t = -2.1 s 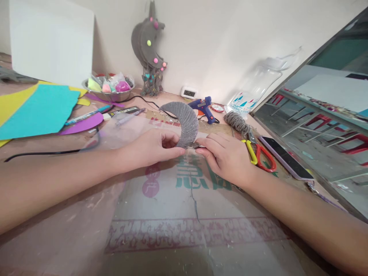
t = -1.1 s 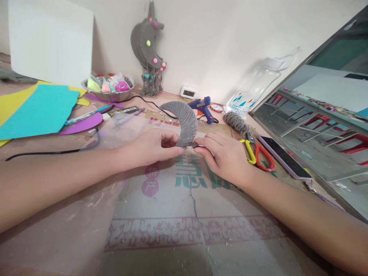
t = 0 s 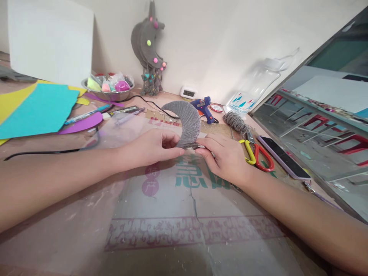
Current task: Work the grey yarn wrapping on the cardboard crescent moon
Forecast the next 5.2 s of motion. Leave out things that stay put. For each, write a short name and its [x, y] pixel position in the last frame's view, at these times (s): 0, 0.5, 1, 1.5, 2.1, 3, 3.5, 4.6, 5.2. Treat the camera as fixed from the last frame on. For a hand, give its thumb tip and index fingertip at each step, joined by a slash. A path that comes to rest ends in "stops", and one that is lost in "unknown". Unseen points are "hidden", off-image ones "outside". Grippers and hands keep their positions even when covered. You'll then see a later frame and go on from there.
grey yarn-wrapped cardboard crescent moon: [190, 123] [190, 122] [190, 123] [190, 124] [190, 123] [189, 124] [189, 123] [189, 130] [190, 130]
small metal thread snips: [197, 146] [195, 146] [195, 146] [197, 145] [195, 146] [195, 146] [194, 146] [205, 141] [203, 146]
right hand: [198, 150]/[195, 144] [197, 151]/[195, 143] [197, 151]/[195, 145] [197, 149]/[195, 143] [197, 150]/[195, 145] [194, 151]/[195, 145] [195, 150]/[195, 146] [194, 143]/[198, 152] [189, 151]/[197, 155]

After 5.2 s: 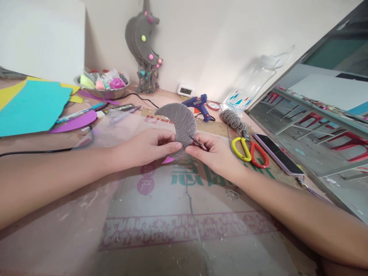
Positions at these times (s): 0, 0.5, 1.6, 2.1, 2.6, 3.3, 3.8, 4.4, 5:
small metal thread snips: [199, 143] [200, 142] [202, 139] [205, 137] [205, 136] [192, 141] stops
left hand: [183, 147]/[169, 154] [180, 143]/[168, 152] [179, 153]/[170, 156] [180, 156]/[178, 154] [183, 155]/[172, 156] [178, 147]/[178, 149] [177, 148]/[178, 148] stops
right hand: [184, 148]/[193, 152] [189, 144]/[196, 153] [189, 142]/[195, 150] [192, 139]/[200, 149] [193, 140]/[203, 150] [195, 148]/[190, 139] stops

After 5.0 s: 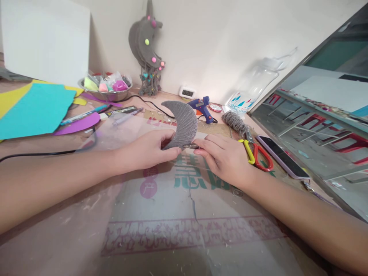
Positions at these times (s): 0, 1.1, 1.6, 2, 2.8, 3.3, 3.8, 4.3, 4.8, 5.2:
grey yarn-wrapped cardboard crescent moon: [186, 123] [187, 126] [187, 125] [186, 125] [186, 124] [194, 125] [194, 126] [192, 129] [190, 129] [189, 131]
small metal thread snips: [194, 146] [193, 147] [195, 146] [195, 146] [197, 142] [206, 142] [208, 138] [208, 137] [206, 138] [206, 139]
left hand: [178, 151]/[180, 152] [180, 152]/[181, 153] [182, 150]/[182, 152] [181, 151]/[180, 153] [182, 150]/[180, 153] [185, 147]/[174, 157] [182, 153]/[175, 157] [183, 156]/[169, 157] [185, 151]/[172, 157] [187, 149]/[170, 156]
right hand: [197, 151]/[193, 143] [196, 151]/[192, 144] [196, 151]/[194, 144] [195, 151]/[193, 143] [199, 148]/[196, 139] [195, 144]/[196, 149] [197, 141]/[197, 147] [198, 140]/[204, 149] [197, 141]/[204, 151] [196, 143]/[201, 152]

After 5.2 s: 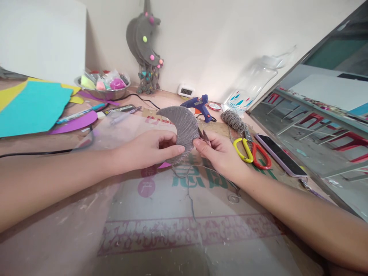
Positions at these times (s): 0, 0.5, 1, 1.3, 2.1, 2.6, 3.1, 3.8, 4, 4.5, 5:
grey yarn-wrapped cardboard crescent moon: [187, 130] [191, 125] [190, 125] [191, 125] [190, 124] [192, 119] [188, 122] stops
small metal thread snips: [204, 137] [203, 139] [202, 139] [203, 139] [207, 135] [209, 141] [194, 143] stops
left hand: [185, 148]/[168, 154] [184, 145]/[177, 153] [181, 154]/[173, 155] [181, 151]/[176, 154] [183, 154]/[174, 158] [181, 146]/[174, 154] [180, 146]/[173, 153] [180, 148]/[170, 155] stops
right hand: [194, 141]/[199, 150] [192, 142]/[197, 151] [192, 142]/[193, 150] [192, 143]/[196, 151] [196, 137]/[202, 148] [197, 141]/[200, 148] [192, 150]/[190, 141] [193, 147]/[196, 143] stops

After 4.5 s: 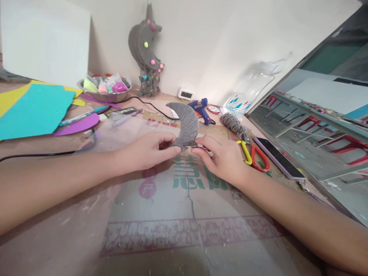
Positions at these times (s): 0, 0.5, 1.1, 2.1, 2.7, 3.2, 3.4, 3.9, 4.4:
small metal thread snips: [195, 145] [196, 146] [196, 144] [196, 144] [195, 146] [199, 145] [204, 141] [201, 147] [201, 145]
right hand: [194, 149]/[195, 145] [193, 149]/[194, 147] [195, 149]/[195, 144] [194, 149]/[195, 144] [194, 150]/[195, 146] [195, 150]/[195, 144] [196, 148]/[198, 141] [189, 148]/[189, 153] [189, 147]/[194, 155]

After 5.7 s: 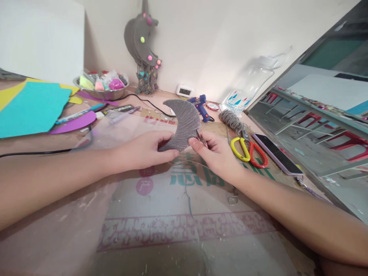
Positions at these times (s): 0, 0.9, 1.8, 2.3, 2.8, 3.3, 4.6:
grey yarn-wrapped cardboard crescent moon: [188, 123] [188, 124] [178, 122] stops
small metal thread snips: [201, 139] [202, 137] [191, 141] stops
left hand: [179, 152]/[173, 155] [177, 151]/[173, 155] [178, 141]/[169, 149] [178, 141]/[166, 147] [179, 141]/[167, 148] [180, 141]/[168, 149] [176, 136]/[164, 147]
right hand: [189, 139]/[192, 149] [191, 138]/[196, 149] [192, 147]/[187, 137] [192, 146]/[189, 138] stops

